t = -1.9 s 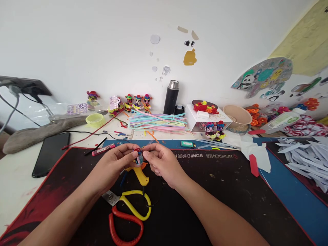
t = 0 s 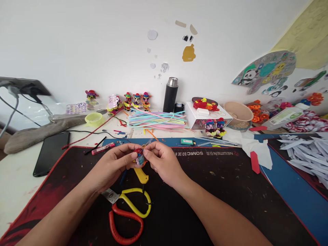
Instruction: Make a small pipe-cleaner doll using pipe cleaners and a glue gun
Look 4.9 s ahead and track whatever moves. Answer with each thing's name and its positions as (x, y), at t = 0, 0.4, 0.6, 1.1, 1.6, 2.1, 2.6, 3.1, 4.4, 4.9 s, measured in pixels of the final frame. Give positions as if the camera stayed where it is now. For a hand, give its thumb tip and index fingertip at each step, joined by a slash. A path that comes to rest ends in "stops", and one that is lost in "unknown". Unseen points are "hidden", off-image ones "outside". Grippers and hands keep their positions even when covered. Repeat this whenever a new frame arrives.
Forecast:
small blue and red pipe-cleaner doll piece: (139, 156) (138, 156) (138, 156) (139, 156) (139, 156) (139, 156) (138, 156) (135, 153) (124, 144) (115, 139)
yellow hot glue gun: (140, 173) (140, 173) (140, 173) (140, 173) (140, 173) (140, 173) (140, 173) (140, 173) (133, 163) (145, 147)
left hand: (140, 153)/(142, 149) (138, 151)/(139, 148) (140, 151)/(140, 148) (141, 154)/(142, 149) (142, 153)/(141, 149) (143, 153)/(142, 150) (142, 152)/(142, 149) (136, 147)/(138, 145) (123, 138)/(125, 136) (115, 134)/(116, 133)
right hand: (141, 151)/(144, 153) (140, 150)/(141, 152) (139, 153)/(142, 152) (140, 152)/(144, 153) (141, 150)/(144, 153) (140, 150)/(145, 153) (139, 151)/(144, 153) (143, 145)/(145, 149) (135, 175)/(135, 162) (144, 150)/(149, 144)

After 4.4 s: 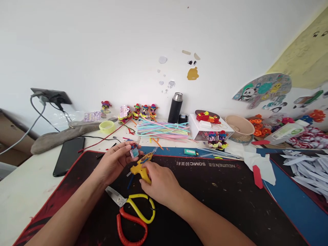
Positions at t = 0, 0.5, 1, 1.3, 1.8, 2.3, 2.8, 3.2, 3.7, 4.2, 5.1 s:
small blue and red pipe-cleaner doll piece: (134, 151) (127, 146) (141, 164) (142, 168) (141, 164) (141, 164) (141, 165) (141, 163) (137, 159) (132, 153) (133, 155)
yellow hot glue gun: (140, 169) (152, 155) (152, 154) (148, 157) (154, 152) (156, 151) (160, 148) (164, 148) (170, 150) (161, 156) (160, 156)
left hand: (134, 146)/(136, 144) (127, 141)/(128, 141) (142, 158)/(146, 157) (144, 162)/(147, 159) (141, 159)/(145, 157) (142, 159)/(145, 156) (142, 159)/(146, 157) (141, 158)/(145, 156) (136, 153)/(141, 150) (132, 149)/(135, 144) (132, 149)/(137, 146)
right hand: (141, 181)/(142, 169) (151, 158)/(155, 152) (152, 158)/(155, 149) (148, 162)/(151, 152) (153, 156)/(153, 149) (156, 153)/(153, 150) (162, 150)/(157, 151) (168, 144)/(163, 156) (170, 144)/(160, 152) (158, 154)/(151, 169) (155, 155)/(153, 173)

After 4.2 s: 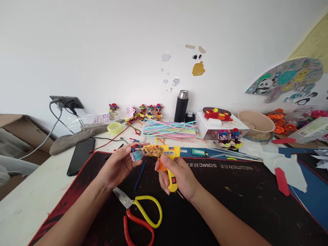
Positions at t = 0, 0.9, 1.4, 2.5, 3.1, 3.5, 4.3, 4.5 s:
right hand: (162, 153)/(156, 170) (159, 155)/(158, 174) (158, 157)/(160, 176) stops

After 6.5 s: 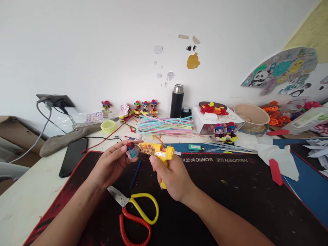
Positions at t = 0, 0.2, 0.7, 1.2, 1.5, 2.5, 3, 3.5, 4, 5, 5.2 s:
yellow hot glue gun: (159, 152) (159, 152) (159, 152) (159, 154) (157, 155) (157, 154) (158, 154) (158, 154) (158, 154) (167, 148) (165, 148)
right hand: (150, 156)/(157, 173) (150, 156)/(157, 173) (151, 155)/(157, 172) (150, 157)/(158, 173) (149, 159)/(158, 172) (149, 159)/(155, 171) (150, 159)/(155, 171) (149, 160)/(157, 172) (151, 158)/(157, 171) (166, 141)/(147, 150) (166, 140)/(147, 148)

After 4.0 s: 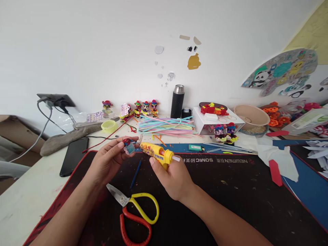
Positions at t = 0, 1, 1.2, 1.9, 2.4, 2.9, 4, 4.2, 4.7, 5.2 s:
small blue and red pipe-cleaner doll piece: (129, 146) (134, 148) (136, 150) (142, 154) (142, 154) (142, 155) (120, 143) (122, 143) (129, 150) (133, 152)
yellow hot glue gun: (159, 154) (168, 148) (165, 148) (161, 150) (160, 151) (158, 151) (158, 152) (153, 153) (148, 159) (148, 160)
left hand: (127, 143)/(132, 139) (132, 143)/(136, 140) (134, 145)/(138, 142) (139, 149)/(142, 146) (141, 149)/(145, 147) (141, 149)/(144, 148) (119, 138)/(122, 137) (120, 138)/(123, 137) (128, 142)/(132, 142) (133, 145)/(137, 145)
right hand: (152, 158)/(158, 171) (166, 141)/(148, 150) (166, 140)/(148, 148) (164, 142)/(145, 153) (162, 143)/(143, 153) (158, 147)/(142, 154) (159, 144)/(149, 155) (150, 154)/(154, 163) (149, 162)/(158, 159) (148, 166)/(157, 162)

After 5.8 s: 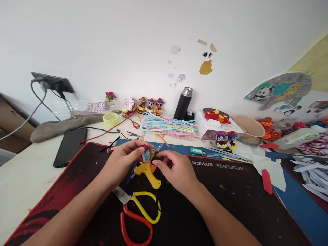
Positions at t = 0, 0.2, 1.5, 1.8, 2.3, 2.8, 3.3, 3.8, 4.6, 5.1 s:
small blue and red pipe-cleaner doll piece: (146, 154) (149, 157) (153, 156) stops
left hand: (147, 146)/(149, 146) (152, 151)/(153, 150) (157, 158)/(156, 152) stops

